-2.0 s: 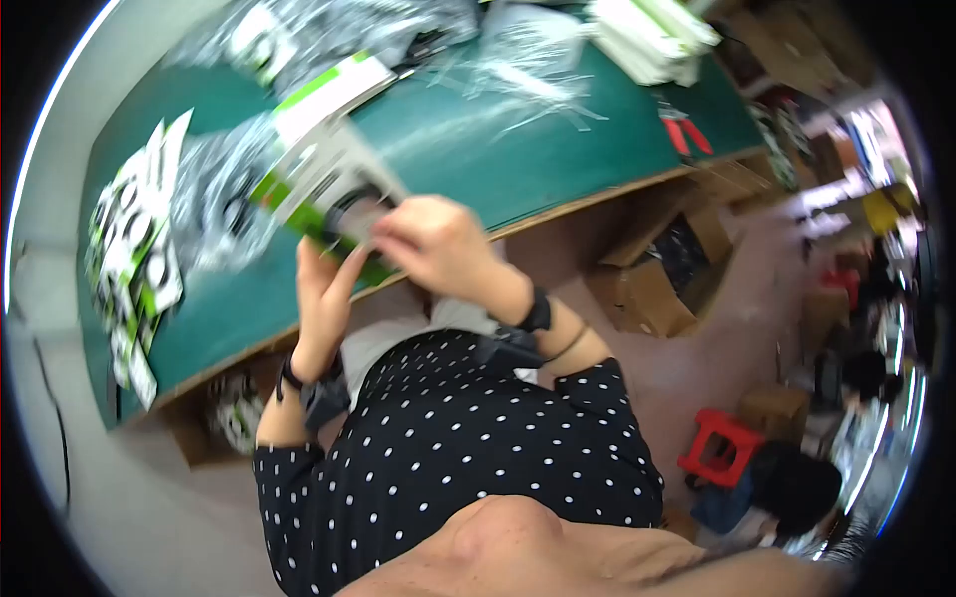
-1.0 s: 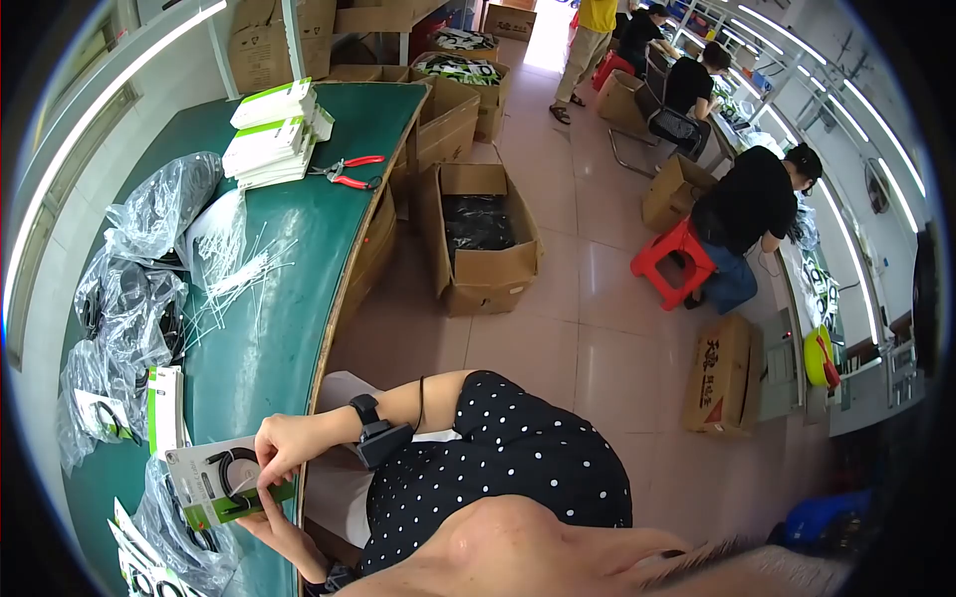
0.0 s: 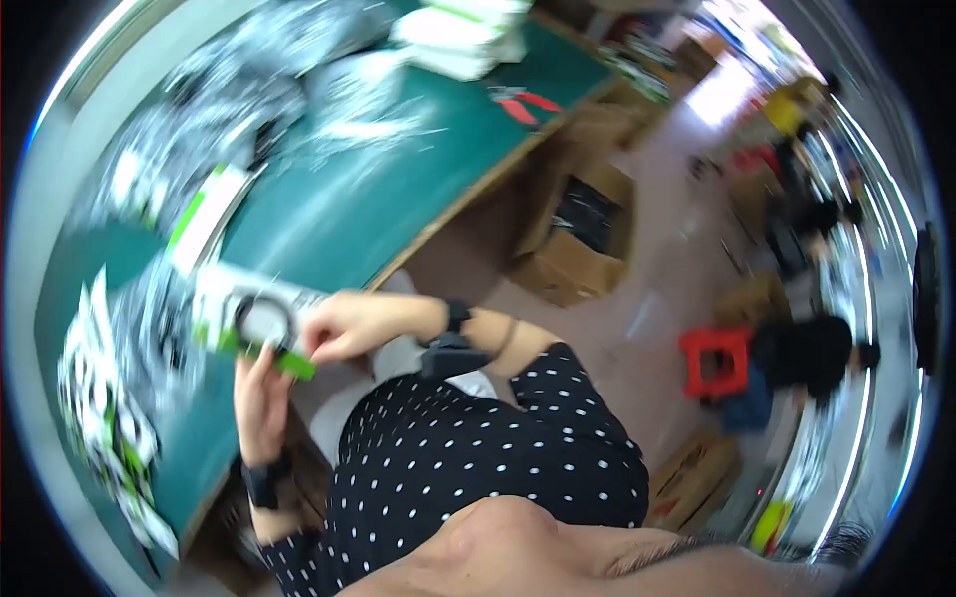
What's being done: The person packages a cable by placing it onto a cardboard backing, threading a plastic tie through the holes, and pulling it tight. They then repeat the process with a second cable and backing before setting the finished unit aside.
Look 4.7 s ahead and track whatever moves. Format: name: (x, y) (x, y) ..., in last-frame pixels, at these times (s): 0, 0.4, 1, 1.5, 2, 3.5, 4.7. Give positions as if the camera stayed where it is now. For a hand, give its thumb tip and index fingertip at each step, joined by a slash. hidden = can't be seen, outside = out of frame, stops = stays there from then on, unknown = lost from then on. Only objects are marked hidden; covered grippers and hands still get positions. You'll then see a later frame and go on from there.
green and white card with coiled black cable: (260, 319) (276, 326) (287, 334) (289, 334) (291, 335) (289, 330) (274, 357)
white plastic zip tie: (307, 366) (315, 358) (304, 332) (306, 337) (303, 340) (308, 315) hidden
left hand: (265, 350)/(260, 330) (275, 352)/(266, 334) (280, 357)/(289, 334) unknown
right hand: (321, 362)/(316, 357) (314, 360)/(312, 357) (315, 333)/(309, 328) (319, 336)/(311, 331) (316, 341)/(309, 336) (317, 330)/(305, 316) (300, 374)/(282, 365)

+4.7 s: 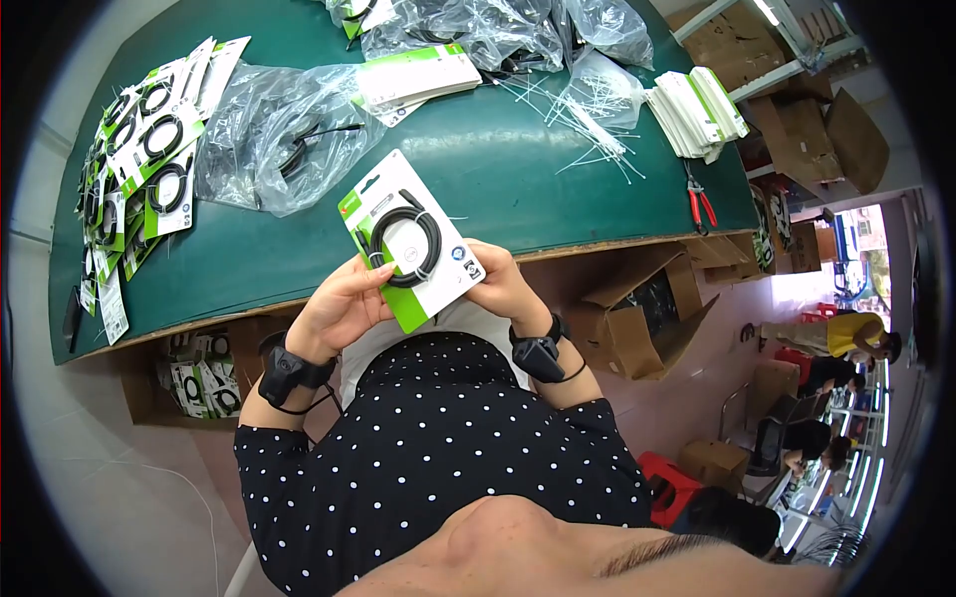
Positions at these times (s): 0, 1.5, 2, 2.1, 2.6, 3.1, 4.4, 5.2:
green and white card with coiled black cable: (409, 240) (407, 249) (151, 141) (159, 141) stops
coiled black cable: hidden hidden (298, 152) (298, 152) (302, 139) (307, 126) (447, 183) (453, 204)
left hand: (389, 264)/(410, 247) (394, 291)/(387, 247) (109, 155)/(116, 152) (140, 156)/(142, 152) (355, 136)/(362, 130) (290, 144)/(304, 113) (405, 190)/(424, 178) (458, 221)/(463, 228)
right hand: (447, 278)/(436, 257) (456, 259)/(464, 236) (489, 206)/(493, 202) (486, 207)/(488, 205) (485, 202)/(488, 202) (485, 208)/(488, 207) (483, 204)/(474, 197) (456, 188)/(456, 192)

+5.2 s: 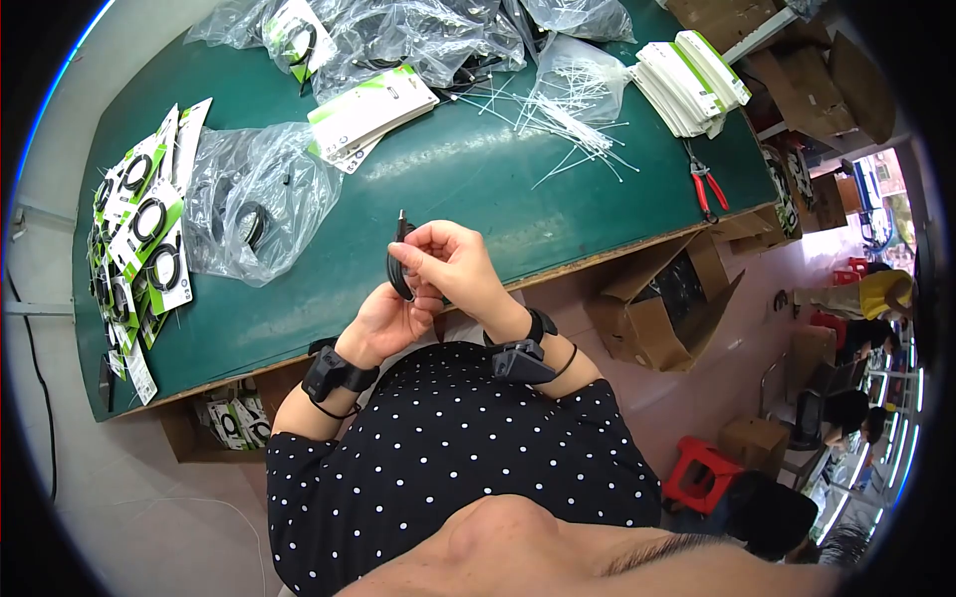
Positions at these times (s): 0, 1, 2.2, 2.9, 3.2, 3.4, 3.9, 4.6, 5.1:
coiled black cable: (400, 266) (392, 302) (432, 246) (434, 258) (431, 267) (430, 269) (437, 283) (429, 279) (428, 289)
left hand: (421, 270)/(425, 279) (450, 318)/(451, 322) (375, 226)/(421, 231) (404, 234)/(421, 214) (404, 247)/(423, 231) (405, 243)/(426, 235) (411, 254)/(435, 251) (387, 248)/(415, 239) (398, 258)/(428, 252)
right hand: (401, 250)/(405, 249) (433, 275)/(418, 274) (475, 214)/(448, 235) (449, 234)/(442, 260) (455, 228)/(449, 262) (441, 239)/(454, 275) (446, 236)/(450, 286) (461, 234)/(424, 282) (452, 259)/(448, 297)

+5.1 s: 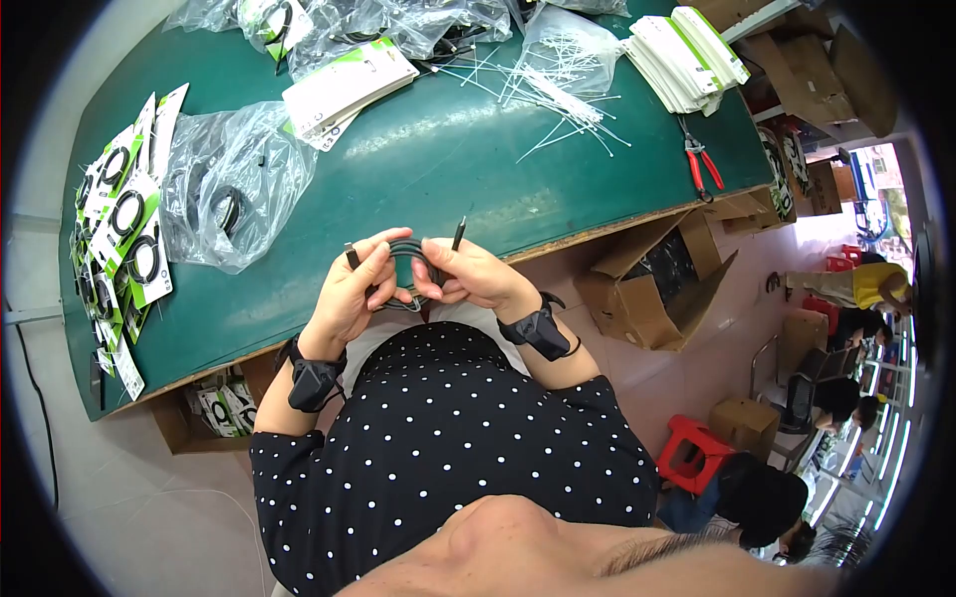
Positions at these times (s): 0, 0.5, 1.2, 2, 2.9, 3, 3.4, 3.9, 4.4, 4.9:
coiled black cable: (403, 272) (410, 270) (409, 258) (411, 275) (410, 269) (410, 270) (396, 273) (412, 293) (417, 271) (426, 274)
left hand: (372, 239)/(405, 231) (407, 259)/(415, 231) (368, 228)/(404, 215) (396, 225)/(425, 242) (375, 233)/(382, 274) (377, 230)/(379, 273) (371, 227)/(364, 266) (405, 236)/(389, 272) (388, 219)/(392, 257) (408, 226)/(410, 252)
right hand: (429, 238)/(425, 279) (432, 230)/(433, 264) (425, 213)/(416, 239) (412, 263)/(440, 295) (423, 236)/(447, 278) (418, 241)/(439, 280) (434, 275)/(431, 227) (451, 327)/(451, 314) (451, 305)/(461, 294) (454, 309)/(467, 298)

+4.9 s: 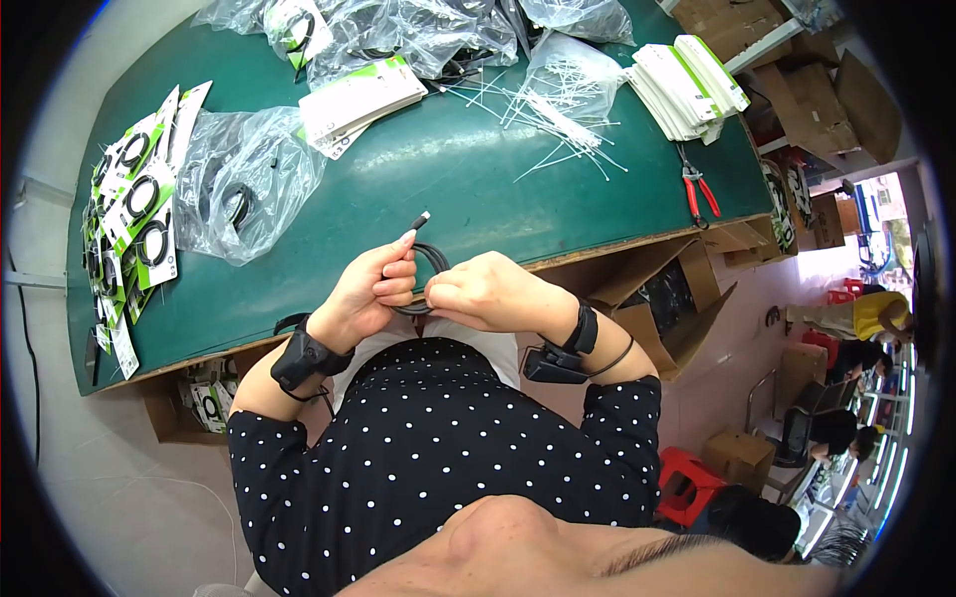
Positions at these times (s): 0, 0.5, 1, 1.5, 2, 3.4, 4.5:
coiled black cable: (417, 279) (419, 266) (483, 216) (508, 214) (463, 191) (409, 270) (416, 247)
green and white backing card: (360, 97) (360, 97) (360, 97) (360, 94) (429, 247) (427, 275) (439, 254)
left hand: (404, 233)/(404, 257) (413, 221)/(402, 248) (439, 154)/(448, 168) (355, 127)/(362, 107) (401, 275)/(414, 257) (395, 310)/(407, 298) (401, 273)/(405, 259)
right hand: (442, 314)/(454, 304) (443, 305)/(449, 296) (489, 262)/(497, 254) (510, 252)/(518, 245) (472, 229)/(476, 221) (468, 234)/(466, 222) (567, 154)/(560, 149)

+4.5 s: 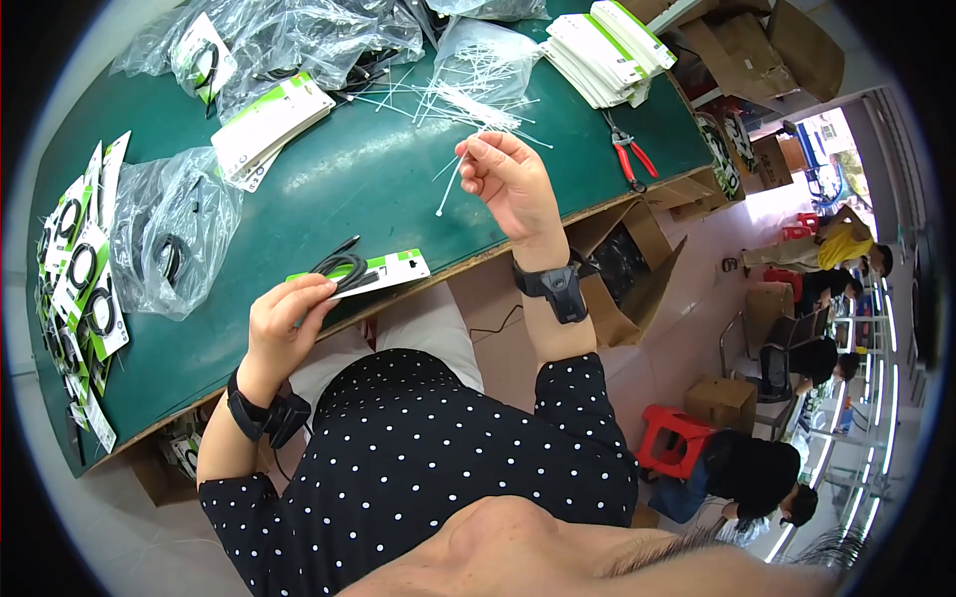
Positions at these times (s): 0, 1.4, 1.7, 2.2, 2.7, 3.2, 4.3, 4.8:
coiled black cable: (338, 272) (286, 254) (286, 254) (285, 255) (284, 256) hidden hidden hidden
green and white backing card: (361, 275) (337, 231) (326, 226) (319, 228) (324, 233) hidden (343, 269) (357, 362)
white plastic zip tie: (454, 176) (398, 257) (351, 286) (341, 286) (340, 291) (346, 301) (322, 315) (346, 297)
left hand: (329, 300)/(329, 287) (305, 248)/(302, 234) (295, 245)/(291, 230) (293, 247)/(289, 232) (299, 254)/(293, 237) unknown
right hand: (476, 146)/(468, 141) (393, 245)/(394, 241) (347, 278)/(350, 273) (330, 281)/(340, 278) (329, 278)/(337, 283) (333, 282)/(341, 287) (338, 289)/(327, 274) (359, 306)/(348, 288)

